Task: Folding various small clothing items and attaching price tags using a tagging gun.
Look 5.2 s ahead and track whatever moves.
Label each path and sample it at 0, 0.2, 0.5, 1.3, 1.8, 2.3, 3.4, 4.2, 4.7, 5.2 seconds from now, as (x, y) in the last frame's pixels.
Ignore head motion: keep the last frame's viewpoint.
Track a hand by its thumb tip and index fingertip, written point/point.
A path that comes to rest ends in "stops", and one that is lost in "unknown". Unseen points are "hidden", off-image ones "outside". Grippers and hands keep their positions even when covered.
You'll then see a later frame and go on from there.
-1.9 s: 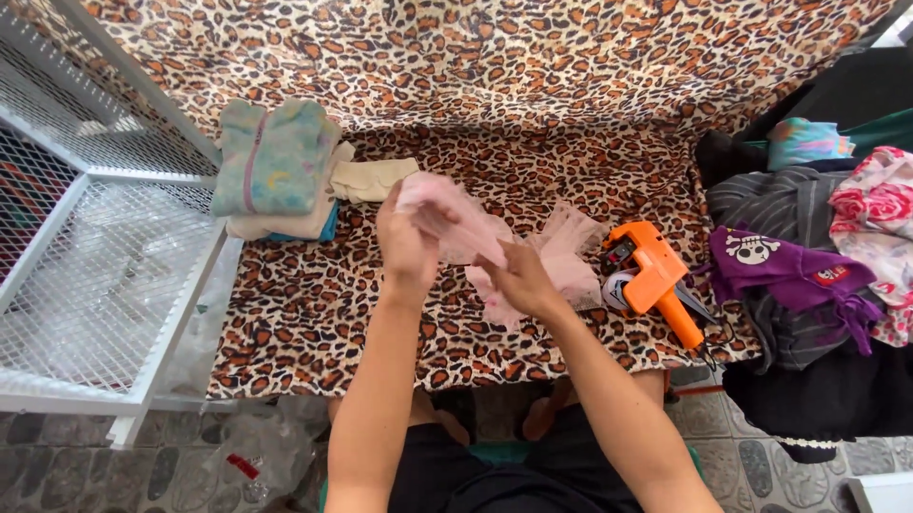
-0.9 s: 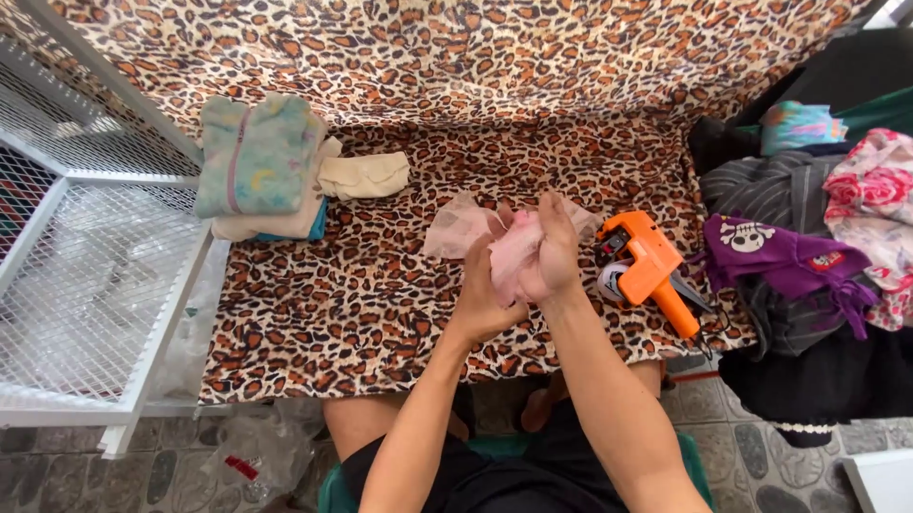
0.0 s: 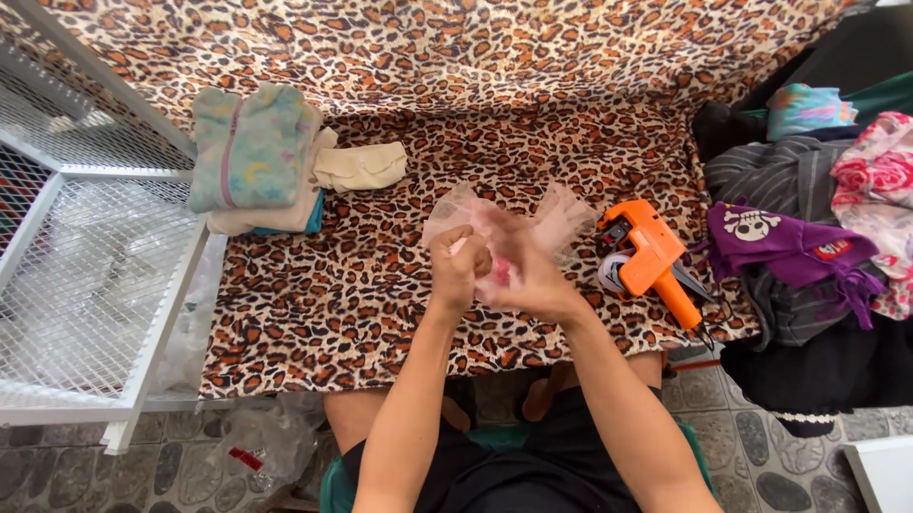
pink sheer garment: (492, 235) (494, 242) (491, 251) (482, 233) (480, 244) (479, 238) (480, 247) (473, 245) (482, 253) (484, 259)
left hand: (485, 237)/(465, 260) (466, 223)/(466, 251) (479, 244)/(485, 272) (515, 258)/(515, 239) (443, 226)/(438, 252) (463, 236)/(463, 253) (490, 298)/(493, 250) (468, 261)/(449, 260) (470, 270)/(459, 267) (463, 280)/(464, 283)
right hand: (465, 307)/(482, 214) (482, 294)/(474, 282) (485, 243)/(506, 260) (489, 217)/(500, 257) (456, 266)/(503, 243) (480, 262)/(480, 245) (487, 258)/(488, 253) (463, 307)/(473, 256) (469, 299)/(475, 285) (475, 315)/(476, 293)

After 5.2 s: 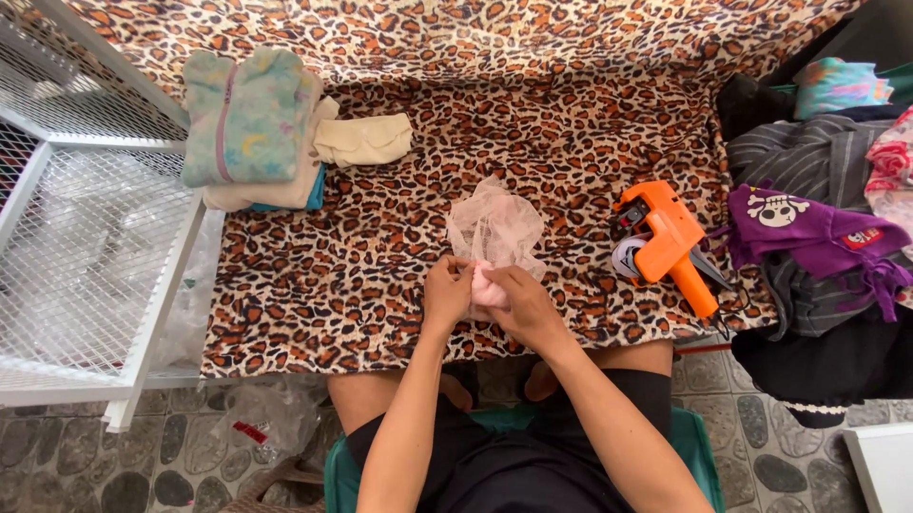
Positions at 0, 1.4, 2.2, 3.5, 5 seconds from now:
pink sheer garment: (494, 242) (515, 253) (518, 271) (517, 258) (504, 224)
orange price tag gun: (669, 238) (665, 228) (531, 236) (654, 214) (658, 221)
left hand: (471, 264)/(472, 266) (533, 287)/(503, 277) (531, 281)/(508, 275) (528, 282)/(506, 276) (497, 240)/(493, 221)
right hand: (483, 301)/(485, 278) (641, 285)/(688, 238) (556, 271)/(555, 240) (623, 261)/(650, 217) (520, 213)/(524, 209)

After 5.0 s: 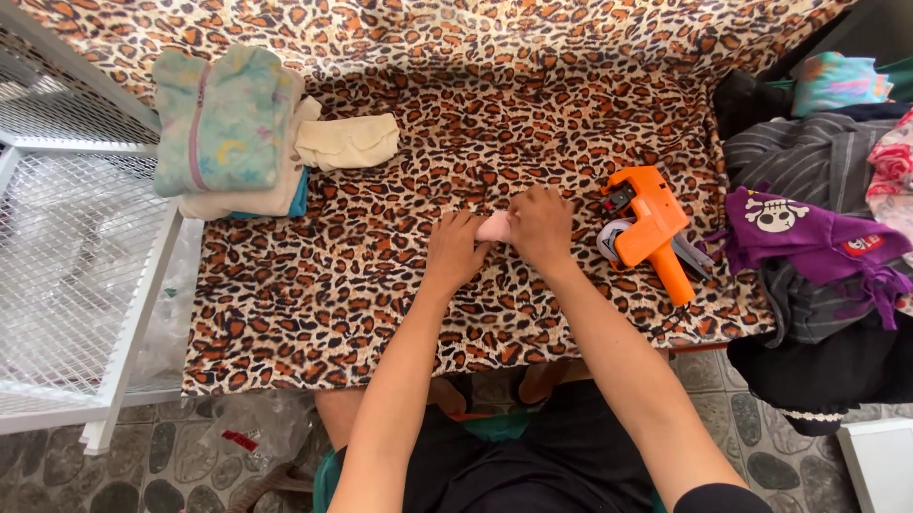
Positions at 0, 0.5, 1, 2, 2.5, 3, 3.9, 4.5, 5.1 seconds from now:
pink sheer garment: (495, 227) (493, 224) (442, 180) (327, 164) (351, 173) (335, 178) stops
purple skull-print halter top: (816, 239) (816, 239) (816, 239) (816, 239) (816, 239) (816, 239) (775, 239) (674, 272) (483, 278)
left hand: (488, 244)/(483, 224) (482, 236)/(482, 217) (425, 180)/(425, 176) (336, 198)/(321, 161) (336, 187)/(317, 160) (523, 271)/(524, 247) (744, 266)/(756, 253) (671, 222)/(690, 226) (423, 268)/(440, 265)
right hand: (511, 215)/(515, 211) (511, 235)/(499, 218) (450, 188)/(444, 168) (353, 211)/(329, 168) (394, 220)/(385, 181) (610, 252)/(627, 217) (800, 258)/(818, 225) (800, 221)/(791, 222) (536, 238)/(529, 232)

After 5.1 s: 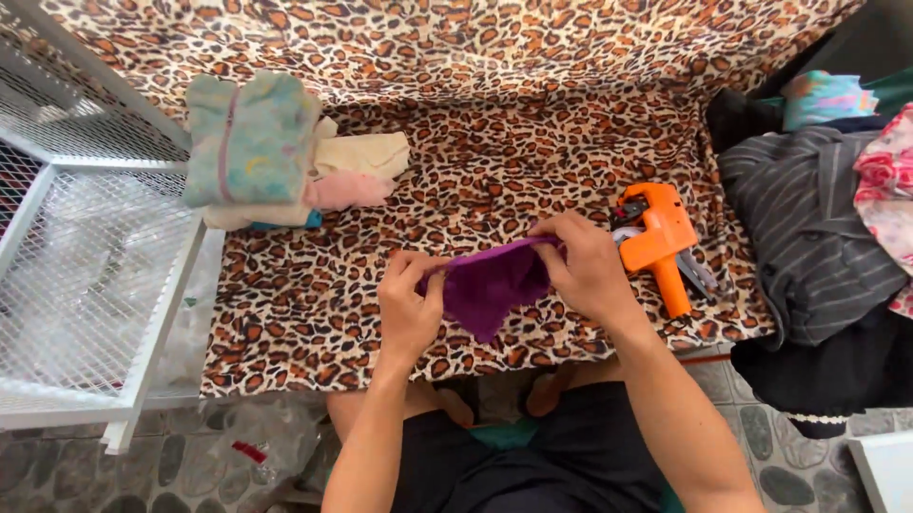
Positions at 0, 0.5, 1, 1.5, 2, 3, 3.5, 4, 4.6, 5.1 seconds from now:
purple skull-print halter top: (489, 282) (503, 278) (515, 323) (491, 275) (479, 255) (497, 297) (506, 298) (497, 298) stops
left hand: (433, 267)/(449, 263) (466, 289)/(455, 271) (445, 300)/(454, 282) (439, 263)/(387, 239) (463, 303)/(463, 287) (465, 301)/(464, 288) (511, 292)/(507, 266) (510, 296)/(505, 259) (509, 302)/(503, 260) (504, 304)/(501, 262)
right hand: (539, 238)/(533, 233) (544, 308)/(547, 305) (523, 333)/(501, 309) (551, 222)/(569, 179) (522, 273)/(517, 270) (536, 277)/(537, 273) (527, 268)/(528, 257) (510, 289)/(499, 272) (471, 272)/(475, 257) (451, 284)/(452, 264)

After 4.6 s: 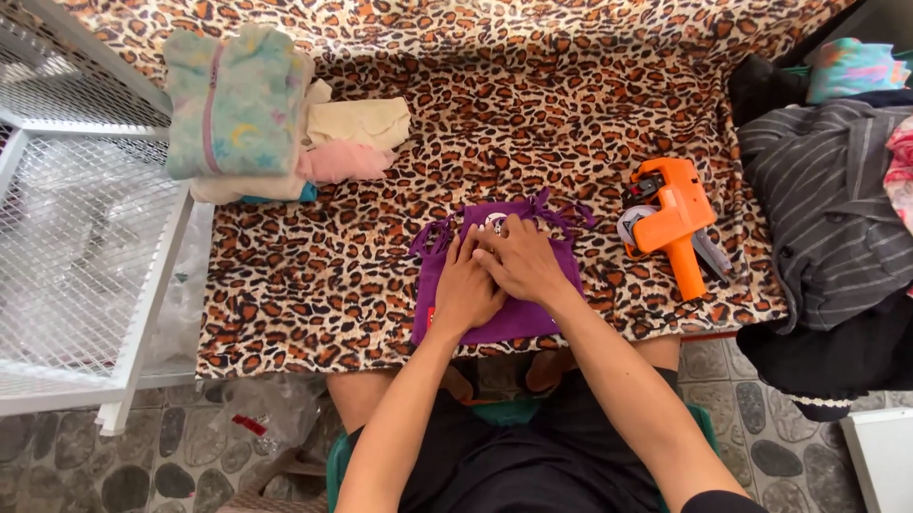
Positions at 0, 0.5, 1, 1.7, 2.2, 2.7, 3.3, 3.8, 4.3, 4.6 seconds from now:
purple skull-print halter top: (502, 292) (502, 292) (502, 292) (502, 292) (502, 292) (502, 292) (502, 292) (502, 292) (523, 281) (520, 278)
right hand: (474, 253)/(479, 237) (454, 265)/(455, 243) (523, 287)/(521, 270) (517, 266)/(516, 267) (512, 275)/(516, 268) (509, 277)/(517, 261) (477, 263)/(481, 237) (471, 248)/(472, 233) (518, 229)/(515, 210) (541, 164)/(545, 165)

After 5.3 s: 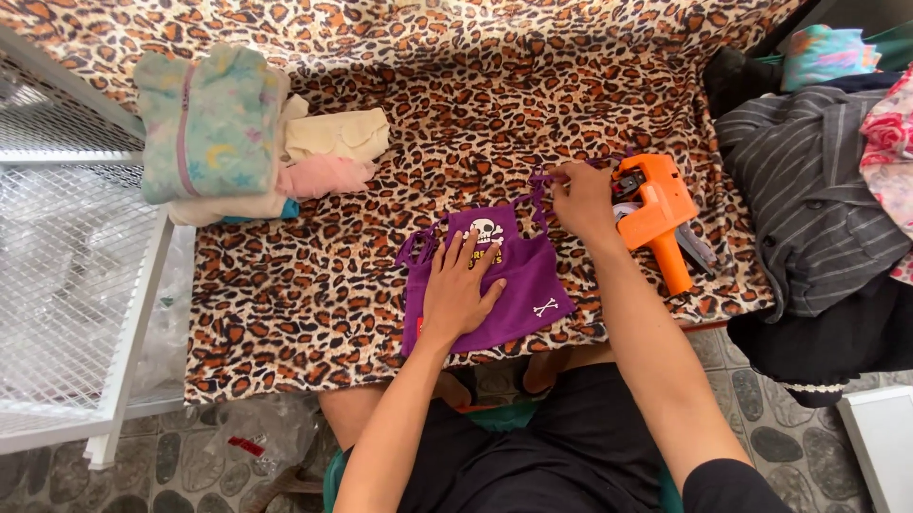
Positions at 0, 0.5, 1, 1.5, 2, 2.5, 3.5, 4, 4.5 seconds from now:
purple skull-print halter top: (496, 284) (499, 284) (498, 281) (497, 281) (489, 281) (477, 280) (511, 274) (504, 273) (485, 271)
left hand: (504, 283)/(497, 249) (504, 283)/(497, 248) (503, 283)/(495, 248) (504, 283)/(496, 248) (511, 294)/(496, 247) (547, 219)/(561, 213) (554, 210)/(558, 208) (471, 169)/(480, 186) (422, 205)/(419, 196)
right hand: (556, 183)/(551, 172) (555, 174)/(553, 174) (621, 124)/(610, 123) (545, 192)/(543, 203) (656, 150)/(661, 152) (582, 229)/(567, 202) (588, 230)/(572, 245) (669, 243)/(651, 249) (558, 228)/(569, 205)

